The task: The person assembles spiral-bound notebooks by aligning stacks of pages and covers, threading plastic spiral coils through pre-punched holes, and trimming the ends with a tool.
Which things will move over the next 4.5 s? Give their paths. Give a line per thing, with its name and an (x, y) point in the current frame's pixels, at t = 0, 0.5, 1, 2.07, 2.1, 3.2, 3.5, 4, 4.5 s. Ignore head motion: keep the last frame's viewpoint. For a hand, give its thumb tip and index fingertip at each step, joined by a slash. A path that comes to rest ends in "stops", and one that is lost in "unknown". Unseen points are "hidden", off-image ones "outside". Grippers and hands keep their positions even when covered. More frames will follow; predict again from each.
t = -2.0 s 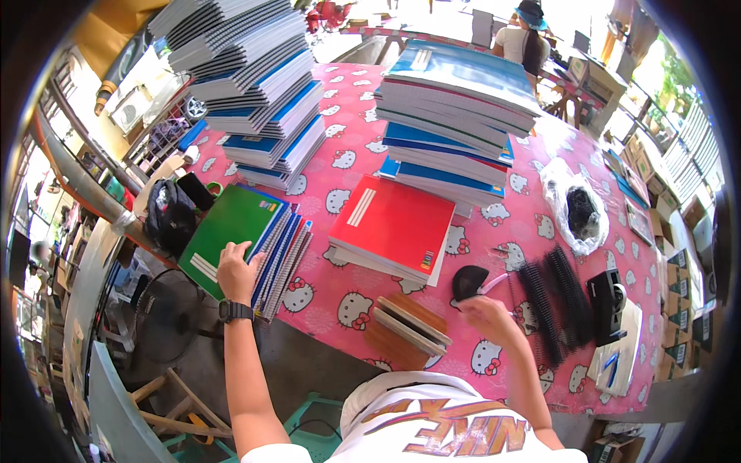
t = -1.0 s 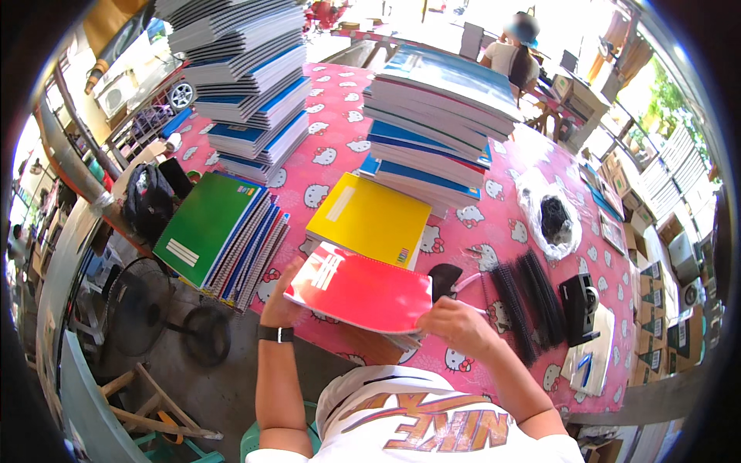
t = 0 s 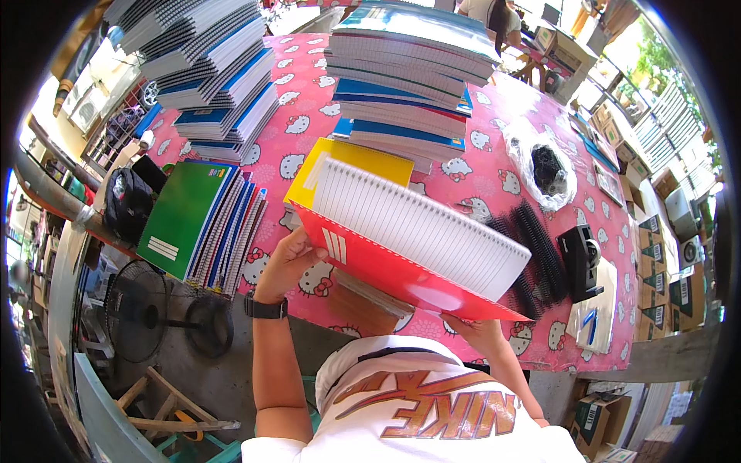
red notebook: (405, 252) (369, 283) (385, 261) (375, 267) (376, 267) (364, 269) (358, 271) stops
black rubber grip pad: (433, 239) (433, 239) (433, 239) (433, 239) (433, 239) (424, 236) (435, 245) (417, 253) (414, 256)
black spiral coil: hidden hidden (503, 243) (478, 321) (479, 323) (469, 342) (468, 346) stops
left hand: (325, 251)/(331, 228) (302, 242)/(304, 218) (448, 335)/(440, 267) (451, 319)/(460, 285) (451, 319)/(460, 285) (443, 336)/(448, 320) (440, 335)/(444, 322) (436, 337)/(436, 327) (433, 336)/(435, 326)
right hand: (443, 320)/(446, 304) (452, 304)/(448, 289) (509, 262)/(512, 243) (473, 328)/(469, 313) (474, 327)/(469, 313) (422, 245)/(441, 224) (441, 249)/(452, 231) (426, 279)/(422, 242) (416, 275)/(418, 242)

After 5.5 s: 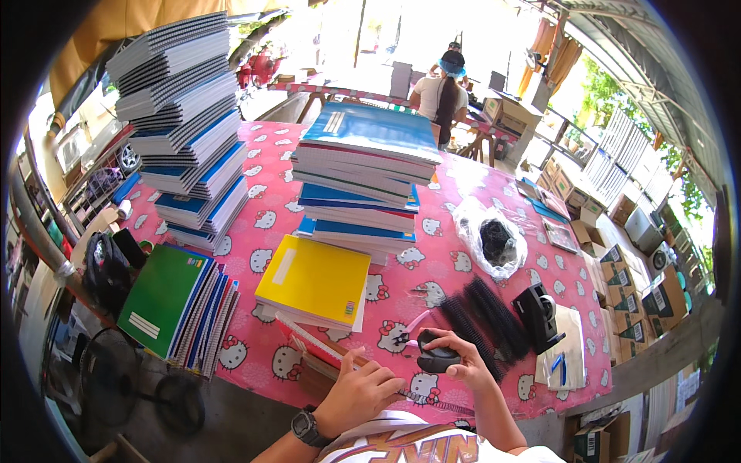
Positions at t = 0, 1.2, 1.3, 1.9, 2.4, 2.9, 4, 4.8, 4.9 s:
red notebook: (324, 350) (326, 356) (323, 355) (313, 353) (344, 368) (350, 371) (330, 359) (350, 360) (352, 358)
black rubber grip pad: (437, 354) (441, 388) (446, 391) (408, 381) (402, 369) (390, 357) (354, 352) (334, 323) (334, 329)
black spiral coil: (438, 404) (428, 406) (431, 405) (437, 410) (438, 405) (424, 399) (405, 387) (366, 365) (363, 365)
left hand: (393, 397)/(399, 385) (391, 400)/(398, 388) (388, 399)/(395, 387) (372, 393)/(370, 381) (368, 389)/(362, 375) (352, 380)/(345, 363) (304, 337)/(278, 304) (286, 326)/(286, 310) (287, 326)/(287, 310)
right hand: (452, 376)/(427, 351) (469, 377)/(434, 383) (470, 380)/(437, 386) (416, 402)/(399, 380) (410, 388)/(395, 368) (398, 381)/(379, 364) (372, 359)/(353, 342) (343, 331)/(331, 323) (348, 326)/(330, 321)

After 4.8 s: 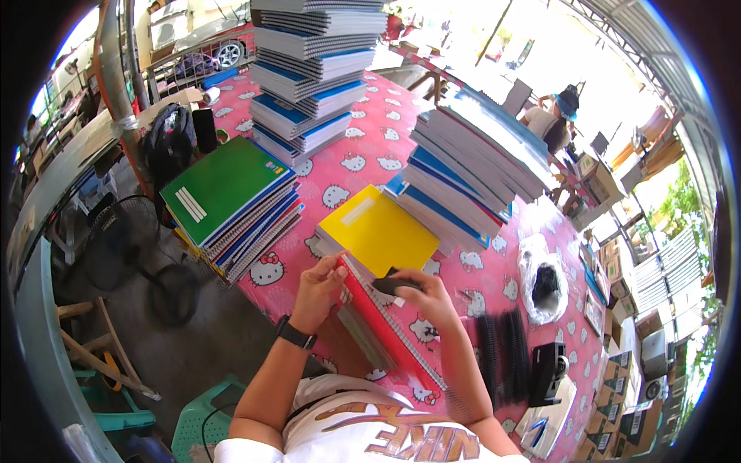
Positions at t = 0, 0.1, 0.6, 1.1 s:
red notebook: (388, 328) (391, 327) (398, 335) (430, 349)
black rubber grip pad: (396, 286) (396, 292) (390, 282) (452, 310)
black spiral coil: (405, 339) (406, 338) (410, 345) (455, 336)
left hand: (344, 268)/(350, 253) (345, 268)/(351, 253) (359, 279)/(363, 262) (432, 328)/(433, 313)
right hand: (405, 297)/(389, 285) (414, 295)/(392, 282) (401, 296)/(391, 276) (436, 342)/(456, 312)

